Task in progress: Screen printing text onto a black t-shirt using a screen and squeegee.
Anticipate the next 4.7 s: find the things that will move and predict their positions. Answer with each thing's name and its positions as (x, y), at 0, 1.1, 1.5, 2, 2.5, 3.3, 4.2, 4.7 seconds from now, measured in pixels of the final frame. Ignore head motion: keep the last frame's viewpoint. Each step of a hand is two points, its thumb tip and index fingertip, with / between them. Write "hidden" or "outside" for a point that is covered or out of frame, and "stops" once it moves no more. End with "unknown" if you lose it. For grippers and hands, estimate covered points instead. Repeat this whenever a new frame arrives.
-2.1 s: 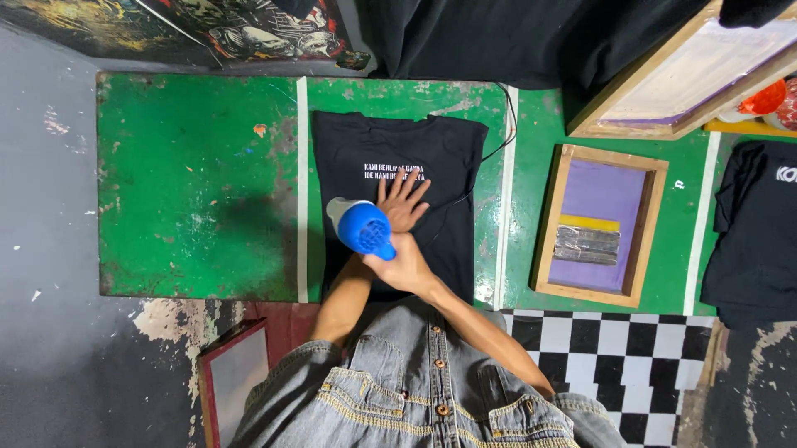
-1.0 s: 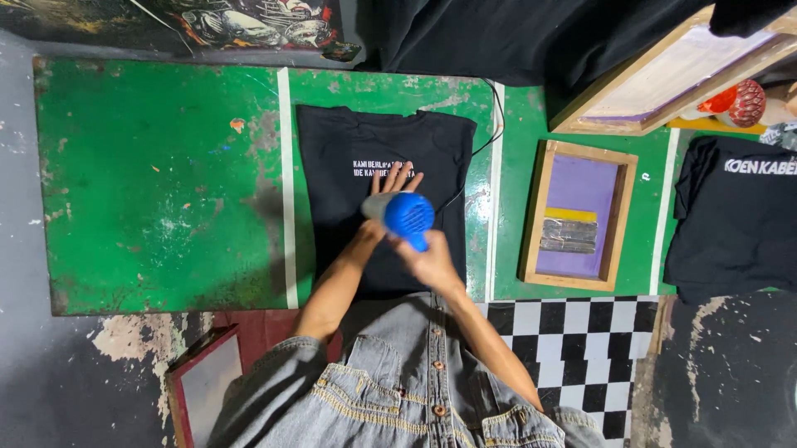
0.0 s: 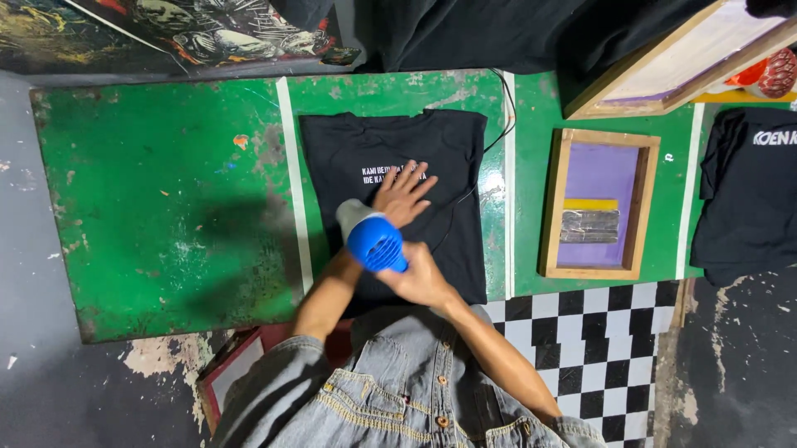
blue and grey hair dryer: (372, 241) (455, 214) (468, 195) (479, 208) (462, 211) (571, 209) (555, 201) (390, 237)
left hand: (427, 204)/(434, 179) (419, 178)/(417, 149) (442, 220)/(442, 188) (424, 191)/(425, 161) (432, 216)/(428, 183) (404, 190)/(399, 158) (397, 187)/(390, 158) (417, 228)/(424, 201)
right hand: (376, 267)/(389, 273) (434, 234)/(445, 251) (450, 209)/(458, 226) (460, 222)/(464, 241) (447, 233)/(448, 235) (542, 211)/(538, 228) (524, 203)/(519, 219) (386, 258)/(395, 266)

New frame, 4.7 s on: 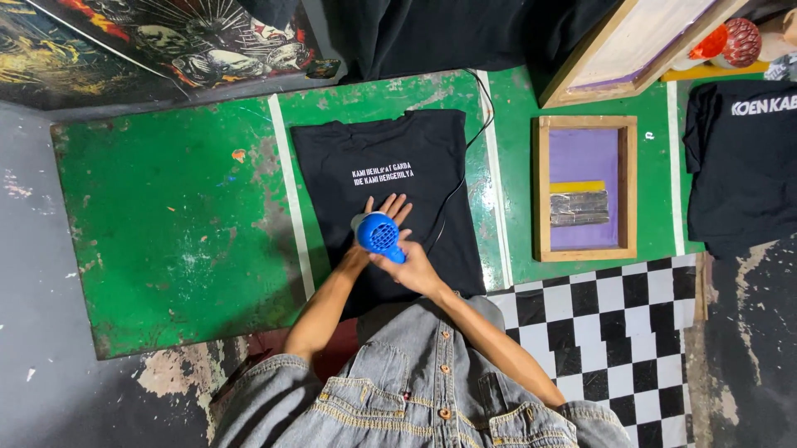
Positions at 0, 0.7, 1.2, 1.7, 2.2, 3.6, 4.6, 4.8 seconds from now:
blue and grey hair dryer: (377, 234) (497, 193) (442, 200) (495, 194) (342, 274) (412, 229) (347, 264) (396, 231)
left hand: (409, 231)/(412, 204) (391, 208)/(383, 181) (390, 220)/(391, 194) (370, 194)/(361, 170) (397, 219)/(389, 193) (391, 203)/(383, 179) (414, 226)/(410, 199) (397, 216)/(396, 189)
right hand: (375, 254)/(384, 261) (472, 205)/(472, 220) (425, 219)/(431, 238) (473, 208)/(474, 218) (351, 298)/(367, 291) (402, 249)/(418, 260) (361, 287)/(373, 278) (403, 257)/(413, 254)

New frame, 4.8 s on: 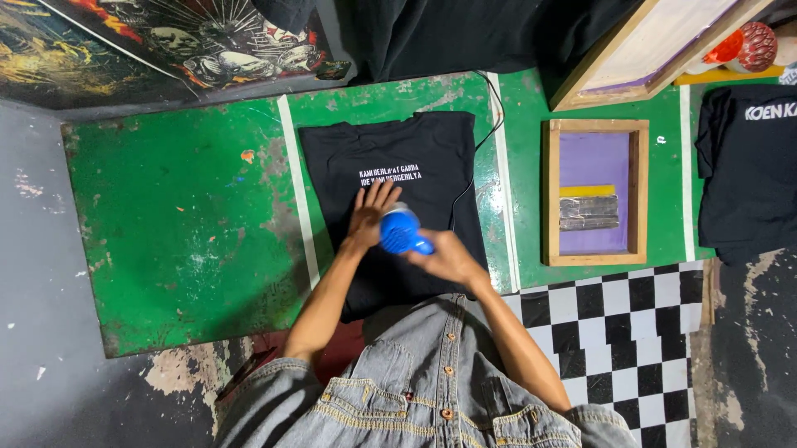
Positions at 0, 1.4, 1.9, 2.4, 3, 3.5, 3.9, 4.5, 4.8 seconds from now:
blue and grey hair dryer: (400, 231) (462, 217) (479, 205) (397, 242) (559, 189) (432, 220) (495, 190) (475, 204) (394, 264)
left hand: (402, 217)/(401, 190) (387, 203)/(386, 179) (411, 203)/(401, 177) (429, 234)/(431, 201) (387, 187)/(378, 163) (425, 224)/(405, 180) (381, 191)/(379, 168) (421, 212)/(412, 183) (426, 221)/(423, 192)
right hand: (407, 258)/(416, 255) (446, 234)/(459, 249) (458, 221)/(462, 234) (393, 265)/(407, 273) (530, 193)/(527, 207) (410, 238)/(429, 263) (476, 208)/(479, 227) (455, 222)/(461, 238) (402, 289)/(419, 286)

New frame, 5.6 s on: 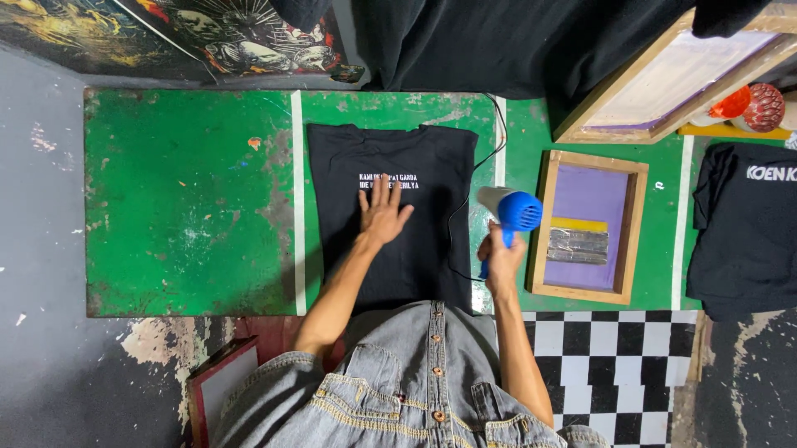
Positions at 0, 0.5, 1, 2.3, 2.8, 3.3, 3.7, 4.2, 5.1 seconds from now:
blue and grey hair dryer: (516, 213) (388, 262) (520, 213) (530, 212) (398, 240) (529, 218) (503, 219) (429, 229) (456, 220)
left hand: (410, 207)/(396, 183) (434, 237)/(431, 211) (387, 200)/(384, 176) (397, 200)/(390, 176) (433, 232)/(433, 204) (401, 203)/(397, 178) (425, 222)/(417, 195) (424, 235)/(419, 195) (425, 229)/(420, 204)
right hand: (492, 220)/(489, 242) (386, 284)/(405, 289) (494, 220)/(490, 245) (503, 219)/(500, 238) (395, 265)/(410, 272) (505, 224)/(502, 243) (484, 230)/(482, 250) (420, 248)/(429, 260) (439, 232)/(446, 253)

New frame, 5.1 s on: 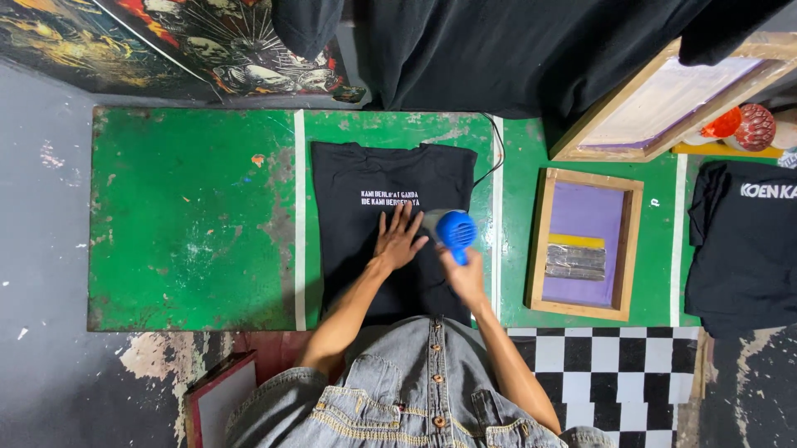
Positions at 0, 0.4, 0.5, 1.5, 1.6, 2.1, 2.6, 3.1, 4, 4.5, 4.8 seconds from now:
blue and grey hair dryer: (453, 231) (414, 248) (447, 232) (419, 253) (426, 251) (529, 242) (439, 248) (477, 237) (446, 234) (488, 223) (392, 246)
left hand: (423, 240)/(418, 216) (391, 220)/(415, 211) (416, 237)/(412, 226) (427, 239)/(436, 216) (423, 238)/(433, 211) (414, 210)/(413, 186) (429, 239)/(433, 214) (409, 221)/(415, 199) (409, 229)/(412, 206) (410, 229)/(405, 205) (430, 253)/(432, 228)
right hand: (437, 243)/(443, 264) (408, 269)/(418, 279) (435, 250)/(444, 266) (413, 273)/(422, 283) (418, 272)/(426, 282) (508, 251)/(506, 273) (426, 266)/(432, 283) (460, 247)/(464, 267) (431, 248)/(439, 262) (469, 236)/(468, 247) (386, 264)/(393, 271)

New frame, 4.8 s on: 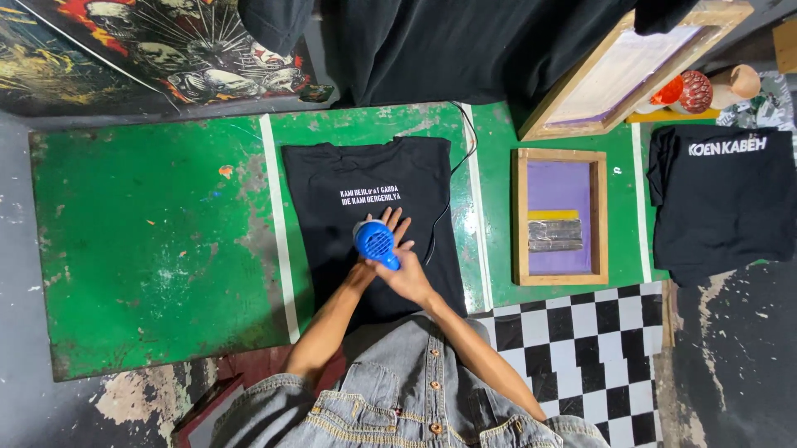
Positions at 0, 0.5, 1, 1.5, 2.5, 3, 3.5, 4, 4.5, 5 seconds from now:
blue and grey hair dryer: (375, 241) (512, 220) (410, 238) (463, 225) (431, 229) (445, 220) (374, 259) (490, 221) (377, 259) (492, 217)
left hand: (411, 244)/(410, 218) (367, 207)/(358, 187) (405, 240)/(403, 214) (386, 226)/(379, 201) (373, 217)/(367, 193) (386, 228)/(379, 202) (392, 240)/(393, 213) (367, 219)/(355, 195) (392, 247)/(388, 220) (358, 212)/(347, 189)
right hand: (371, 260)/(379, 265) (487, 226)/(486, 240) (398, 259)/(407, 273) (446, 238)/(448, 253) (414, 245)/(419, 260) (427, 237)/(431, 248) (374, 283)/(388, 286) (467, 231)/(467, 246) (375, 281)/(387, 283) (468, 227)/(468, 239)

